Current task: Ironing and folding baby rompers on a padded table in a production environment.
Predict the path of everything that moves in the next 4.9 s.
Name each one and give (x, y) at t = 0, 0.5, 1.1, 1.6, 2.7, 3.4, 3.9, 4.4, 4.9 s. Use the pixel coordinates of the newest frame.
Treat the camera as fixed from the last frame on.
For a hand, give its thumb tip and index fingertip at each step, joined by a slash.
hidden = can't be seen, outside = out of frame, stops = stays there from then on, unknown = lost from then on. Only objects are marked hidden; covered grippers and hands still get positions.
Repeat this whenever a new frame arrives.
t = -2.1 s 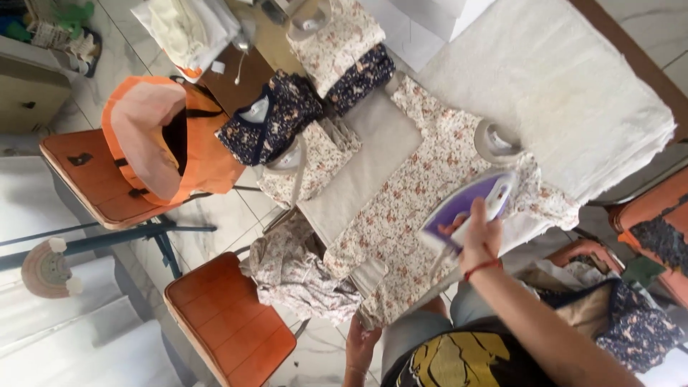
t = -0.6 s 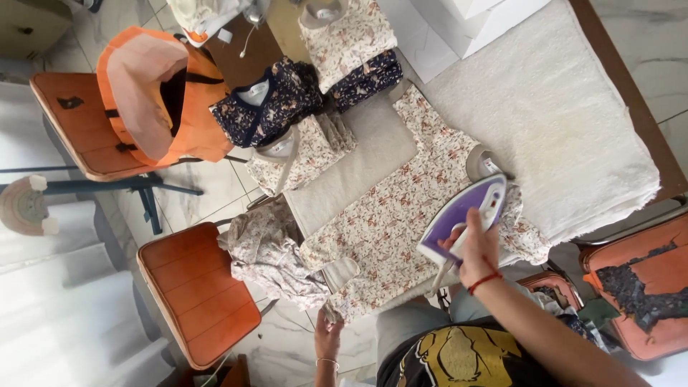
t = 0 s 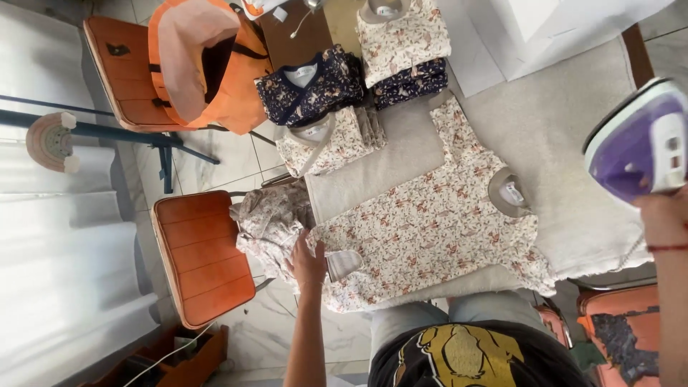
purple and white iron: (639, 142) (593, 174) stops
cream floral baby romper with round collar: (428, 228) (429, 237) (435, 230) (432, 182) (437, 223) (436, 221) (440, 220) (440, 218) (452, 214)
left hand: (318, 248)/(308, 235) (322, 241)/(313, 225) (304, 257)/(297, 253) (281, 272)/(280, 283) (328, 290)/(323, 293) (355, 266)/(350, 271) (323, 249)/(327, 247) (351, 274)/(345, 275) (297, 305)/(296, 304)
right hand: (661, 180)/(665, 164) (594, 223)/(620, 225) (498, 140)/(515, 143) (590, 246)/(563, 243) (535, 228)/(518, 228) (541, 218)/(553, 225) (531, 235)/(545, 247) (528, 235)/(542, 241) (538, 235)/(552, 239)

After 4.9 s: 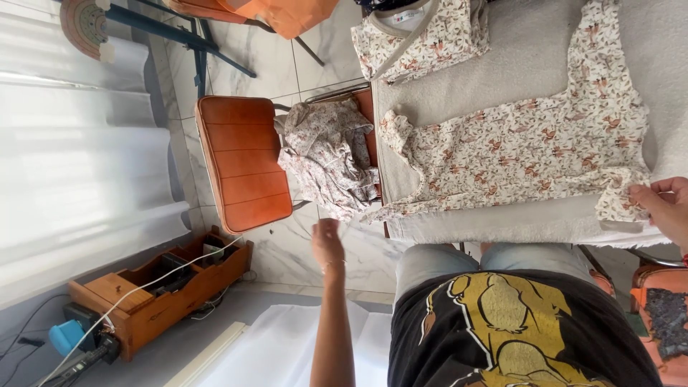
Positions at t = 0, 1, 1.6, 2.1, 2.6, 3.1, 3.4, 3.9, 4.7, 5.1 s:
cream floral baby romper with round collar: (521, 153) (515, 152) (520, 147) (517, 146) (527, 141) (524, 142) (529, 144) (502, 146) (510, 157) (504, 160)
left hand: (338, 221)/(338, 220) (337, 264)/(329, 253) (547, 186)/(524, 171) (609, 114)/(578, 114) (539, 163)/(527, 154) (521, 175)/(509, 166) (508, 181)/(509, 171) (434, 155)/(407, 122) (351, 156)/(358, 161) (440, 165)/(448, 152)
right hand: (631, 187)/(646, 194) (635, 177)/(634, 184) (611, 180)/(608, 185) (604, 180)/(597, 176) (632, 163)/(640, 157) (638, 170)/(628, 168) (635, 183)/(616, 171) (580, 140)/(585, 123) (636, 113)/(639, 96) (601, 152)/(606, 143)

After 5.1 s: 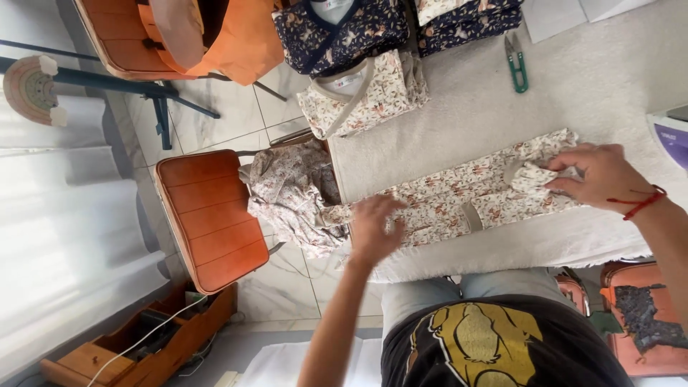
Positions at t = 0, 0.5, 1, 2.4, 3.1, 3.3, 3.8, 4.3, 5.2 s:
cream floral baby romper with round collar: (468, 196) (475, 197) (475, 196) (471, 195) (469, 198) (469, 198) (448, 199) (480, 194) (483, 193)
left hand: (406, 219)/(411, 205) (509, 185)/(493, 177) (464, 171)/(452, 180) (477, 194)/(469, 196) (495, 197)/(477, 162) (392, 204)/(372, 179) (323, 223)/(313, 219) (441, 199)/(445, 186) (394, 196)/(390, 193)
right hand: (550, 188)/(554, 178) (544, 166)/(536, 156) (533, 146)/(551, 147) (570, 145)/(551, 149) (497, 177)/(501, 142) (466, 194)/(465, 174) (327, 269)/(326, 271) (499, 238)/(482, 227) (484, 176)/(488, 175)

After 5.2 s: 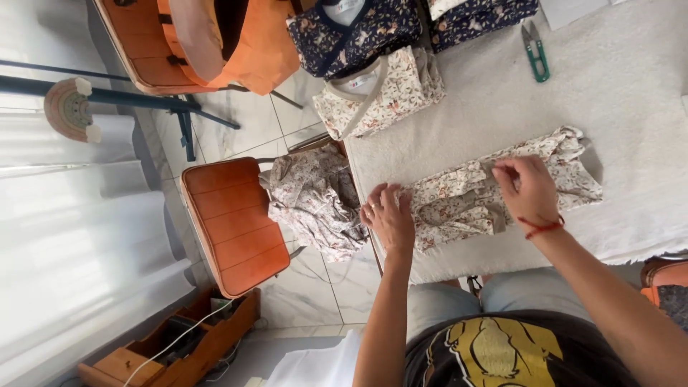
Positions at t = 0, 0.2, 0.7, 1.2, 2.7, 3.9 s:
cream floral baby romper with round collar: (497, 188) (495, 186) (495, 189) (502, 185) (538, 143) outside
left hand: (405, 194)/(402, 192) (422, 220)/(416, 202) (437, 226)/(414, 199) (437, 220)/(421, 228) (567, 175)/(569, 175) outside
right hand: (497, 171)/(501, 170) (492, 243)/(497, 213) (497, 209)/(504, 202) (449, 204)/(449, 177) (662, 128)/(579, 115) outside

